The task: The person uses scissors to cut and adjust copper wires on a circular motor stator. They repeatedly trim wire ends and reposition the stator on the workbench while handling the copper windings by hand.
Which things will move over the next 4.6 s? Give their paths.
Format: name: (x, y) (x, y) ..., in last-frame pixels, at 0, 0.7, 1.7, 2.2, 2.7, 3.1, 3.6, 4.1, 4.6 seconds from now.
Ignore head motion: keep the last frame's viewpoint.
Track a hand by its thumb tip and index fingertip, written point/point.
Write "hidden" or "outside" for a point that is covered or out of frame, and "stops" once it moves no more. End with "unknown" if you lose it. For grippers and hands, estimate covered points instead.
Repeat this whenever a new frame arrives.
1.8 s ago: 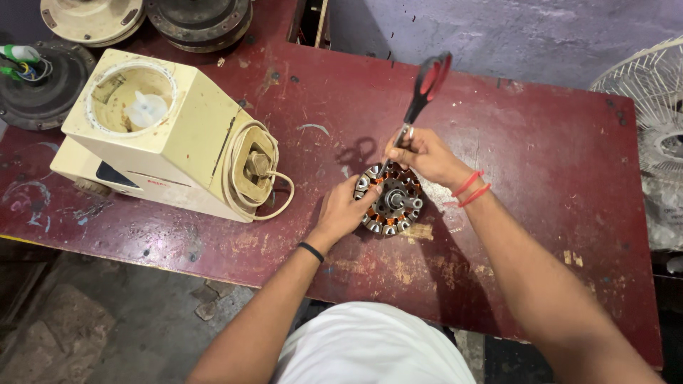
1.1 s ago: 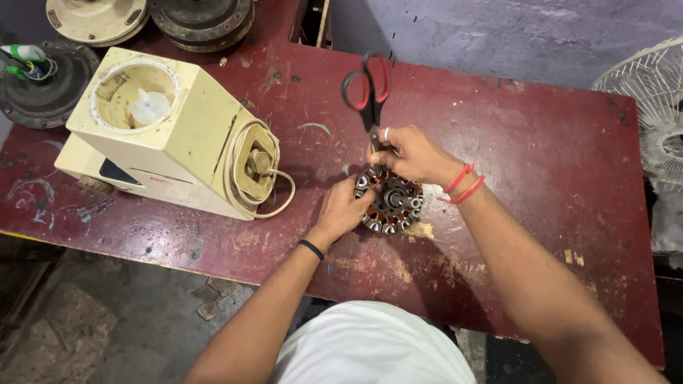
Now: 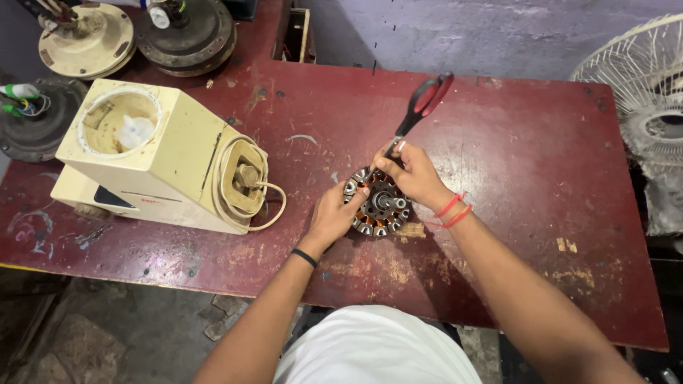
red and black scissors: (406, 128) (402, 130) (367, 122) (351, 128) (377, 126) (384, 131) (409, 136) (396, 129) (448, 126)
left hand: (366, 190)/(359, 192) (367, 194)/(360, 194) (364, 200)/(355, 191) (366, 198)/(356, 193) (364, 196)/(355, 192) (359, 192)/(354, 195) (358, 189)/(358, 189) (359, 190)/(357, 189) (352, 189)/(355, 189)
right hand: (377, 162)/(378, 163) (375, 163)/(376, 164) (358, 160)/(359, 160) (351, 166)/(353, 165) (357, 170)/(359, 173) (362, 167)/(364, 172) (373, 169)/(375, 171) (369, 165)/(370, 168) (406, 141)/(398, 146)

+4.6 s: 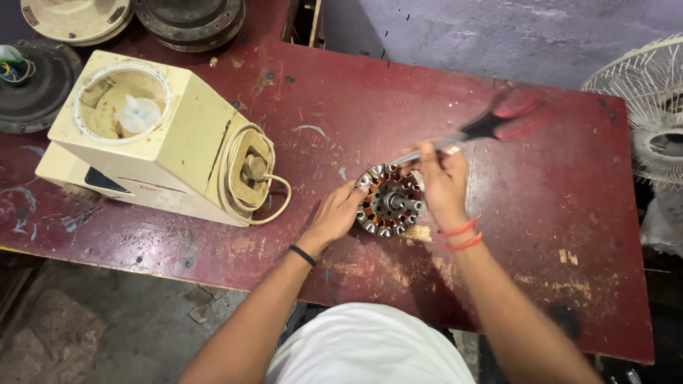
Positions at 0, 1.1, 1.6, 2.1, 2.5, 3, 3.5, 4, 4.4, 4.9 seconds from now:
red and black scissors: (472, 131) (506, 126) (465, 262) (448, 277) (453, 268) (449, 260) (451, 246) (474, 199) stops
copper-wound motor stator: (387, 201) (392, 192) (397, 197) (406, 194) stops
left hand: (362, 187)/(363, 187) (367, 225)/(358, 152) (381, 228)/(382, 173) (399, 233)/(385, 163) (407, 225)/(401, 154) (407, 224)/(405, 163) (409, 227)/(406, 164) (407, 208)/(409, 167) (399, 209)/(406, 167) (400, 214)/(406, 171)
right hand: (426, 143)/(416, 148) (450, 142)/(441, 146) (419, 233)/(417, 226) (412, 236)/(415, 231) (417, 231)/(418, 226) (413, 227)/(415, 221) (415, 222)/(417, 218) (428, 200)/(423, 201) (432, 201)/(427, 199) (431, 204)/(428, 205)

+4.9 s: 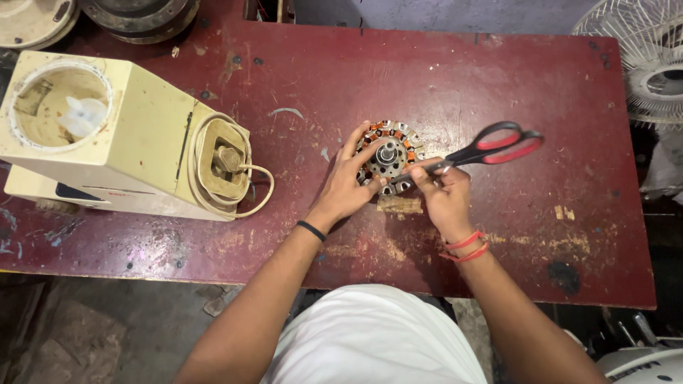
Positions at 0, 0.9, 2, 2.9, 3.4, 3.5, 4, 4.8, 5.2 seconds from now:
red and black scissors: (463, 157) (484, 175) (483, 158) (452, 111) (479, 143) (477, 149) (473, 123) (476, 128) (490, 117)
left hand: (385, 184)/(385, 138) (383, 175)/(387, 130) (385, 170)/(384, 130) (393, 166)/(377, 123) (395, 165)/(379, 124) stops
right hand: (414, 170)/(411, 170) (431, 175)/(424, 169) (429, 165)/(426, 160) (414, 147)/(412, 147) (426, 159)/(424, 156) (425, 160)/(422, 156) (419, 149)/(418, 146) (423, 150)/(421, 147) (438, 139)/(435, 139)

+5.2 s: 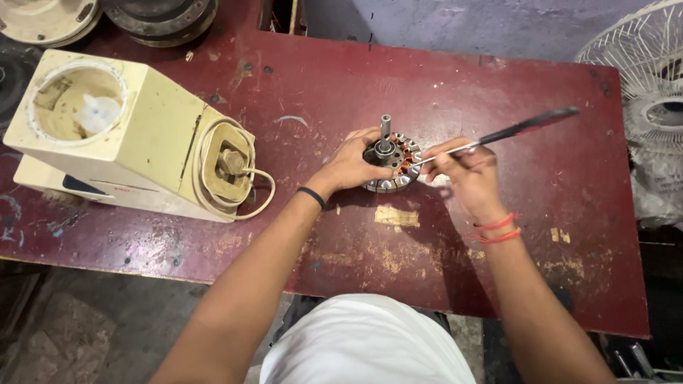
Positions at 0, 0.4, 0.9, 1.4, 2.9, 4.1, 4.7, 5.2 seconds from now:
red and black scissors: (491, 139) (513, 148) (498, 148) (484, 156) (481, 143) (507, 130) (488, 132) (467, 119)
left hand: (393, 176)/(387, 136) (393, 173)/(390, 129) (397, 175)/(397, 134) stops
right hand: (439, 156)/(436, 156) (461, 154)/(459, 154) (443, 157)/(441, 156) (425, 165)/(427, 158) (427, 156)/(428, 154) (449, 144)/(446, 142) (434, 148)/(430, 145) (419, 148)/(423, 144)

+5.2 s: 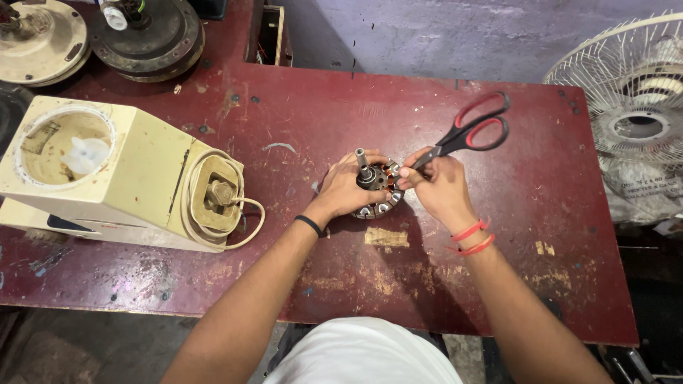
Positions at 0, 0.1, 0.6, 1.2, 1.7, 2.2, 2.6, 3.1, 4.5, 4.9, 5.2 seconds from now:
red and black scissors: (448, 144) (442, 141) (463, 146) (461, 137) (445, 165) (424, 174) (429, 178) stops
left hand: (388, 199)/(385, 163) (387, 199)/(384, 164) (388, 199)/(378, 152) (387, 200)/(379, 155) (373, 206)/(361, 157) (379, 163)/(380, 153) (377, 169)/(378, 161) (378, 169)/(377, 160) (379, 171)/(366, 148) (378, 173)/(368, 153) (364, 164)/(365, 151)
right hand: (405, 172)/(408, 168) (403, 171)/(405, 168) (413, 169)/(414, 166) (414, 167)/(413, 163) (448, 197)/(440, 200) (429, 183)/(434, 172) (394, 178)/(391, 164) (390, 172)/(387, 165) (390, 173)/(399, 158) stops

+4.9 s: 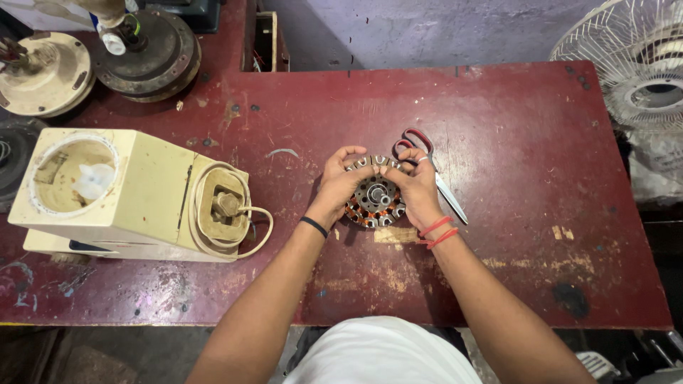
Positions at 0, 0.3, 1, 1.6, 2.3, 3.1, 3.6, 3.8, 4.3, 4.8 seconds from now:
left hand: (376, 170)/(365, 150) (362, 163)/(362, 149) (362, 165)/(362, 153) (352, 157)/(358, 157) (352, 166)/(359, 161) (351, 180)/(349, 163) (345, 176)/(342, 165) (349, 176)/(346, 162) (350, 180)/(345, 165) (348, 187)/(343, 173)
right hand: (387, 170)/(400, 156) (390, 167)/(398, 153) (396, 171)/(401, 157) (390, 173)/(401, 159) (392, 174)/(402, 159) (399, 184)/(408, 166) (401, 183)/(410, 165) (398, 184)/(411, 164) (401, 187)/(409, 167) (399, 195)/(409, 171)

